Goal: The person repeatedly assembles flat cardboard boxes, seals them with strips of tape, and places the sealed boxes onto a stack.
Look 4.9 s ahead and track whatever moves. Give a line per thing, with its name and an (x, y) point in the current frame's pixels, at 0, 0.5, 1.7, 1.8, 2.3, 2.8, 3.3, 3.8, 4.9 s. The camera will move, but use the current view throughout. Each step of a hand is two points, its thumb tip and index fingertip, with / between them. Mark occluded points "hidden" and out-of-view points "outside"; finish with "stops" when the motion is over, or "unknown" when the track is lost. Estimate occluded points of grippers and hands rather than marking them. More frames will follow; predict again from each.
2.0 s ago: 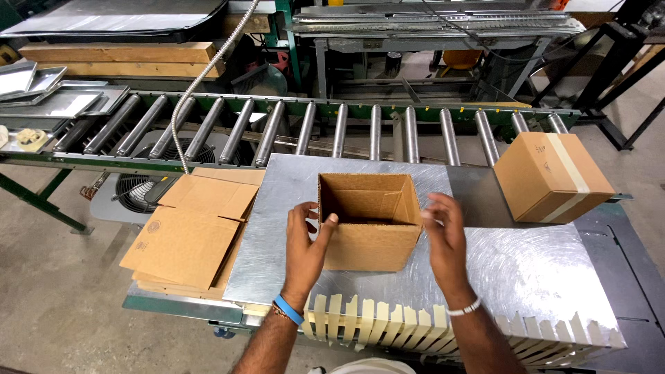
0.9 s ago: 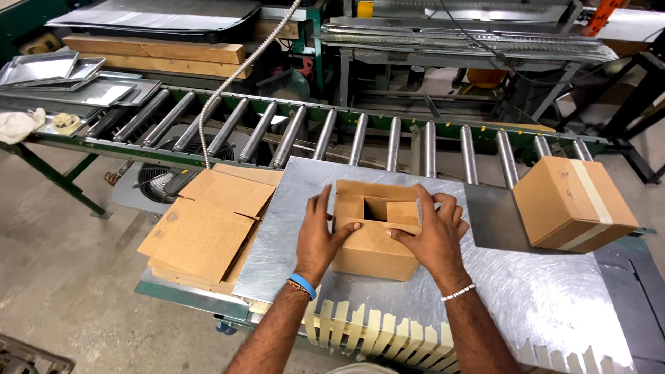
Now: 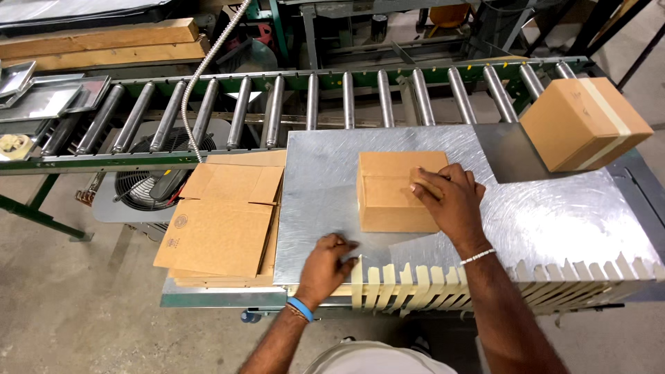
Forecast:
strip of masking tape: (356, 284) (357, 286) (371, 327) (382, 326) (454, 194) (398, 170) (399, 171) (399, 171) (405, 170)
left hand: (355, 260)/(357, 247) (361, 257)/(359, 257) (353, 310)/(355, 315) (372, 298)/(368, 301) (438, 168)/(432, 142) (343, 149)/(325, 145) (345, 166)/(326, 167) (344, 168)/(325, 170) (384, 192)/(378, 167)
right hand: (413, 190)/(419, 176) (413, 189)/(418, 173) (410, 186)/(404, 166) (410, 186)/(403, 166) (434, 155)/(410, 174) (419, 179)/(428, 190) (419, 175)/(423, 183) (419, 174)/(424, 180) (424, 170)/(427, 177)

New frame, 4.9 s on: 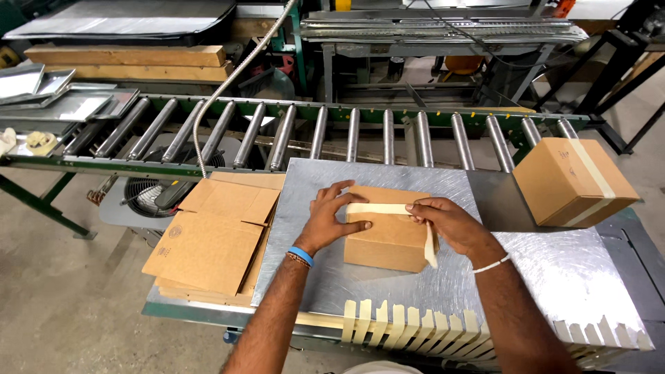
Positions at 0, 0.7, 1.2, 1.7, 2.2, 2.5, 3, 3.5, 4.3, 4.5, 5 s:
small brown cardboard box: (387, 229) (391, 228) (389, 233) (391, 232) (386, 230) (389, 229) (389, 230) (381, 227) (401, 225) (445, 209) (515, 185)
strip of masking tape: (389, 209) (398, 210) (396, 215) (396, 220) (382, 215) (385, 214) (394, 218) (385, 215) (400, 209) (452, 194) (527, 167)
left hand: (369, 227)/(367, 203) (369, 230)/(366, 205) (370, 231)/(370, 202) (370, 233)/(370, 204) (414, 237)/(422, 213) (433, 249)/(415, 215) (380, 233)/(364, 205) (370, 238)/(352, 208) (379, 218)/(375, 182) (371, 204)/(363, 179) (281, 208)/(271, 191)
right hand: (409, 211)/(411, 218) (460, 205)/(467, 217) (455, 215)/(461, 221) (450, 227)/(448, 230) (428, 233)/(425, 238) (429, 231)/(425, 239) (424, 234)/(420, 247) (423, 233)/(412, 243) (392, 262)/(380, 227) (430, 236)/(426, 203) (490, 192)/(504, 163)

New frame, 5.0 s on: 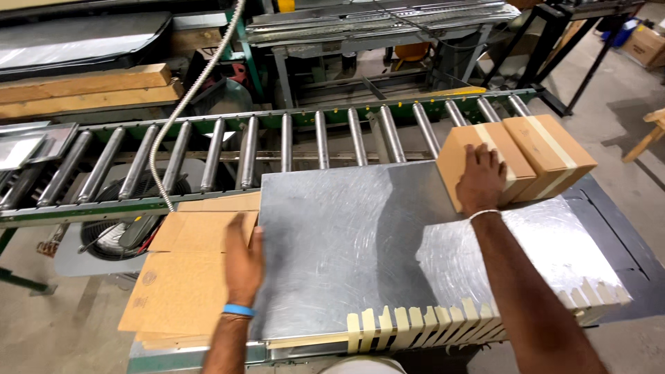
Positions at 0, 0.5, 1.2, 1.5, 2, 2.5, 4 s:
brown cardboard box with printed stamp: (189, 270) (203, 271) (186, 272) (277, 282) (376, 244) (384, 225) (385, 230)
left hand: (260, 231)/(246, 214) (171, 286)/(132, 310) (95, 292)/(92, 305) (195, 269)/(198, 268) (258, 240)/(280, 235) (331, 240)/(293, 206) (383, 268)/(369, 210)
right hand: (462, 177)/(470, 146) (417, 198)/(426, 173) (398, 237)/(404, 218) (386, 255)/(418, 193) (435, 238)/(443, 228) (432, 252)/(443, 206) (410, 209)/(416, 197)

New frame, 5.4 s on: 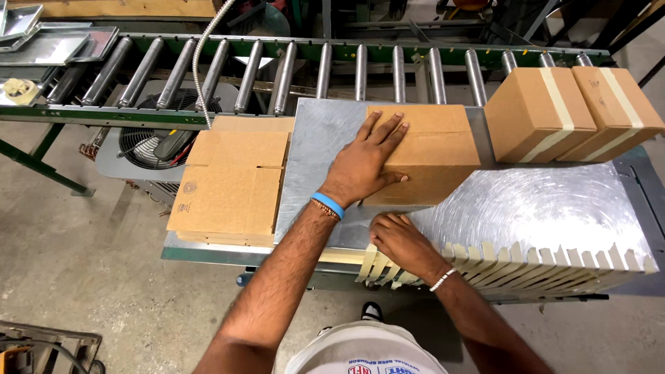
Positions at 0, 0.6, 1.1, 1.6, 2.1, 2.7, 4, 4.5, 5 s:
strip of masking tape: (368, 262) (366, 266) (369, 283) (388, 281) (415, 187) (419, 152) (393, 124) (396, 129) (404, 135)
left hand: (402, 179)/(406, 128) (403, 180)/(407, 127) (405, 179)/(407, 127) (402, 181)/(404, 131) (401, 181)/(404, 136) (426, 156)/(408, 131) (349, 136)/(349, 131) (350, 132)/(347, 133) (357, 137)/(354, 138)
right hand: (370, 238)/(376, 240) (373, 250)/(373, 244) (384, 293)/(388, 298) (418, 250)/(414, 253) (442, 144)/(445, 136) (433, 109)/(434, 105) (441, 116)/(470, 97) (453, 117)/(474, 98) (458, 121)/(474, 101)

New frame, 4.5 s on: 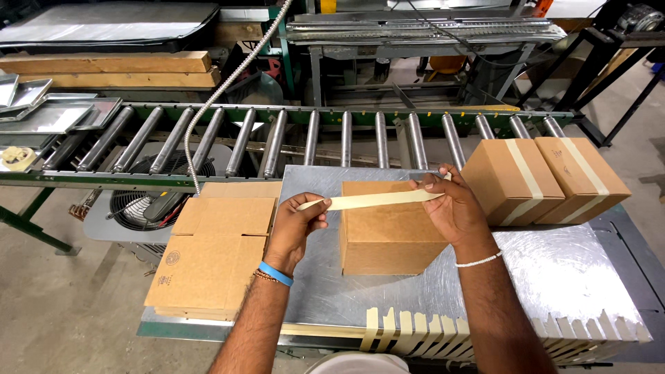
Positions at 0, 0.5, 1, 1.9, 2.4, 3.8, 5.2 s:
strip of masking tape: (374, 199) (382, 205) (387, 204) (402, 204) (398, 208) (378, 209) (394, 209)
left hand: (330, 202)/(328, 203) (338, 206)/(335, 207) (340, 215)/(338, 225) (360, 226)/(359, 193) (359, 226)/(357, 194) (458, 250)/(444, 210) (371, 230)/(349, 196)
right hand: (427, 188)/(445, 170) (433, 192)/(446, 173) (432, 193)/(443, 173) (462, 193)/(469, 192) (453, 201)/(456, 200) (432, 216)/(435, 215) (443, 216)/(434, 213)

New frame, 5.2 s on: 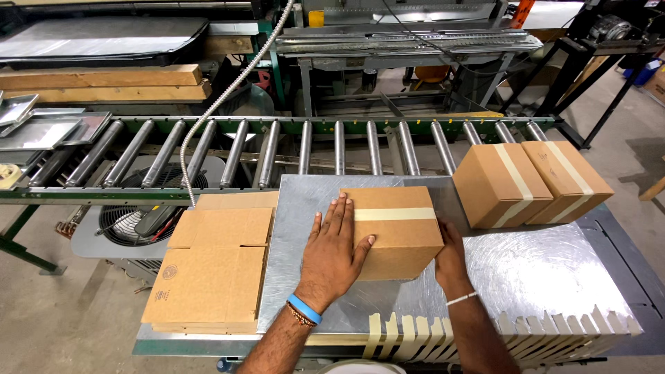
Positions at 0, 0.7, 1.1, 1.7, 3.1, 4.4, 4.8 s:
brown cardboard box with printed stamp: (391, 232) (395, 229) (386, 243) (390, 246) (383, 238) stops
strip of masking tape: (393, 214) (395, 230) hidden hidden hidden hidden hidden
left hand: (373, 235)/(350, 203) (311, 214)/(342, 213) (343, 254)/(340, 234) (353, 248)/(325, 219) (360, 240)/(356, 224) (372, 323)/(372, 305) (373, 315)/(371, 311)
right hand: (440, 220)/(430, 217) (467, 226)/(443, 221) (447, 251)/(437, 229) (429, 242)/(445, 228) (403, 237)/(400, 225) (405, 231)/(400, 218) (405, 230)/(399, 218)

